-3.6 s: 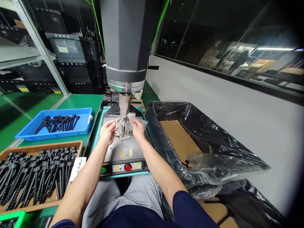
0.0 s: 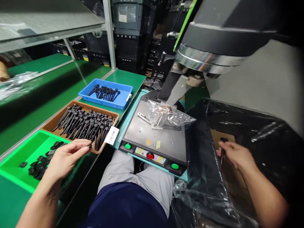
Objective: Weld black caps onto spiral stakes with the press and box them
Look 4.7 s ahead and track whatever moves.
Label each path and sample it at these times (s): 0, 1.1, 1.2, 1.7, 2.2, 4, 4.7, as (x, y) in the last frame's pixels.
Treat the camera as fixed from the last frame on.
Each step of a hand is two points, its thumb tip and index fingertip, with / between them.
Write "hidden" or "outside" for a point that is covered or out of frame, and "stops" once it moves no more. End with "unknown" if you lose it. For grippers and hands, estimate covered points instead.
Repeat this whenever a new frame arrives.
clear plastic film: (169, 117) (169, 117) (169, 117) (169, 117) (169, 117) (170, 109) (168, 112)
black spiral stake: (222, 151) (159, 153) (158, 154) (160, 159) (167, 156) hidden hidden
small black cap: (90, 146) (155, 147) (155, 148) (158, 146) (166, 142) hidden hidden
left hand: (90, 148)/(90, 144) (151, 150)/(149, 147) (150, 151)/(149, 147) (155, 149)/(155, 145) (151, 112)/(149, 114) (160, 105)/(160, 96) (163, 107)/(160, 97)
right hand: (226, 134)/(226, 139) (152, 154)/(152, 162) (152, 154)/(153, 162) (155, 149)/(151, 151) (165, 140)/(161, 139) (185, 105)/(183, 107) (173, 113)/(174, 109)

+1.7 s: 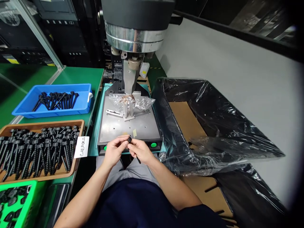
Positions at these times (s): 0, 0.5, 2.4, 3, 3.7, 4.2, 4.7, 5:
clear plastic film: (132, 103) (132, 103) (132, 99) (128, 103) (125, 99) (125, 99) (130, 100) (131, 100)
black spiral stake: (134, 150) (140, 143) hidden hidden (132, 100) (129, 99) (128, 103) (128, 103)
small black cap: (130, 139) (136, 132) hidden hidden (128, 96) stops
left hand: (128, 143)/(128, 139) (114, 108)/(114, 110) (121, 99)/(118, 90) (123, 100)/(118, 90) (123, 97)/(119, 89) (124, 98)/(119, 89) (125, 101)/(120, 92) (125, 102)/(120, 92)
right hand: (128, 143)/(127, 146) (136, 130)/(133, 130) (145, 91)/(144, 94) (135, 102)/(136, 98) (126, 97)/(128, 94) (128, 98)/(128, 96) (136, 103)/(137, 97) (138, 106)/(139, 99)

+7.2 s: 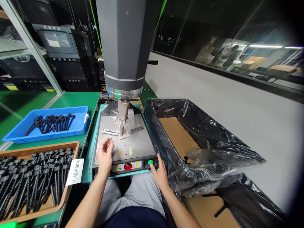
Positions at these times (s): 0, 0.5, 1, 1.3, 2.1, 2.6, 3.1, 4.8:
clear plastic film: (124, 120) (122, 119) (117, 119) (120, 121) (118, 120) (123, 125) stops
black spiral stake: (123, 122) (123, 122) (123, 122) (123, 122) (125, 120) (129, 143) (109, 154) hidden
small black cap: (123, 118) (123, 118) (123, 118) (123, 118) (125, 118) (129, 139) (112, 147) hidden
left hand: (112, 143)/(109, 139) (114, 116)/(111, 115) (114, 121)/(110, 119) (115, 120)/(111, 118) (117, 122)/(112, 117) (113, 133)/(110, 131) (108, 163)/(109, 162) outside
right hand: (152, 163)/(157, 154) (152, 163)/(158, 153) (153, 163)/(158, 154) (130, 149)/(126, 144) (126, 121)/(126, 117) (127, 144)/(129, 136) (121, 152)/(123, 142) unknown

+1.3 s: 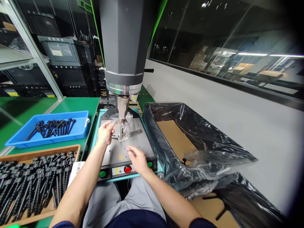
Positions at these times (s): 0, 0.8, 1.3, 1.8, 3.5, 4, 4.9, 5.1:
black spiral stake: (123, 126) (125, 123) (129, 145) (109, 156) hidden hidden hidden hidden
small black cap: (123, 121) (124, 121) (129, 141) (112, 149) hidden hidden hidden hidden
black spiral stake: hidden hidden hidden hidden hidden hidden (138, 166) (129, 170)
small black cap: hidden hidden hidden hidden hidden hidden (108, 165) (116, 165)
left hand: (116, 123)/(111, 122) (118, 125)/(112, 121) (113, 136)/(110, 134) (109, 164)/(109, 163) outside outside (109, 169)/(109, 161) (117, 168)/(117, 161)
right hand: (129, 151)/(126, 146) (125, 124)/(125, 120) (127, 145)/(128, 138) (121, 153)/(123, 144) unknown

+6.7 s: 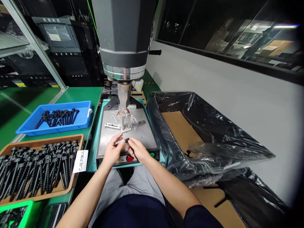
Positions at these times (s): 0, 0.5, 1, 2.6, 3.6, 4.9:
black spiral stake: (131, 148) (128, 132) (127, 113) (125, 116) stops
small black cap: (127, 141) (127, 123) (125, 111) (125, 112) (125, 112) hidden
left hand: (124, 139)/(123, 134) (122, 120)/(118, 113) (122, 112)/(117, 106) (126, 116)/(119, 108) (127, 117)/(117, 107) (104, 162)/(98, 153)
right hand: (128, 140)/(125, 143) (127, 122)/(128, 120) (125, 113)/(125, 109) unknown

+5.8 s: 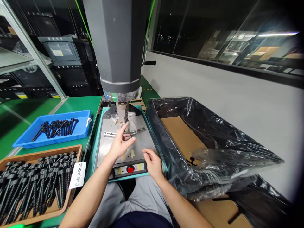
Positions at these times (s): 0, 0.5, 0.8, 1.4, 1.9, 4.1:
clear plastic film: (124, 120) (124, 120) (119, 120) (119, 126) stops
black spiral stake: hidden hidden (124, 122) (130, 146) (128, 153) hidden
small black cap: hidden hidden (124, 120) (131, 137) (129, 149) hidden
left hand: (134, 138)/(128, 124) (131, 133)/(131, 126) (128, 131)/(128, 124) (123, 139)/(122, 135) (130, 155)/(131, 150) outside
right hand: (146, 153)/(143, 150) (129, 129)/(128, 125) (124, 123)/(124, 118) (129, 139)/(132, 137) (126, 153)/(127, 145) unknown

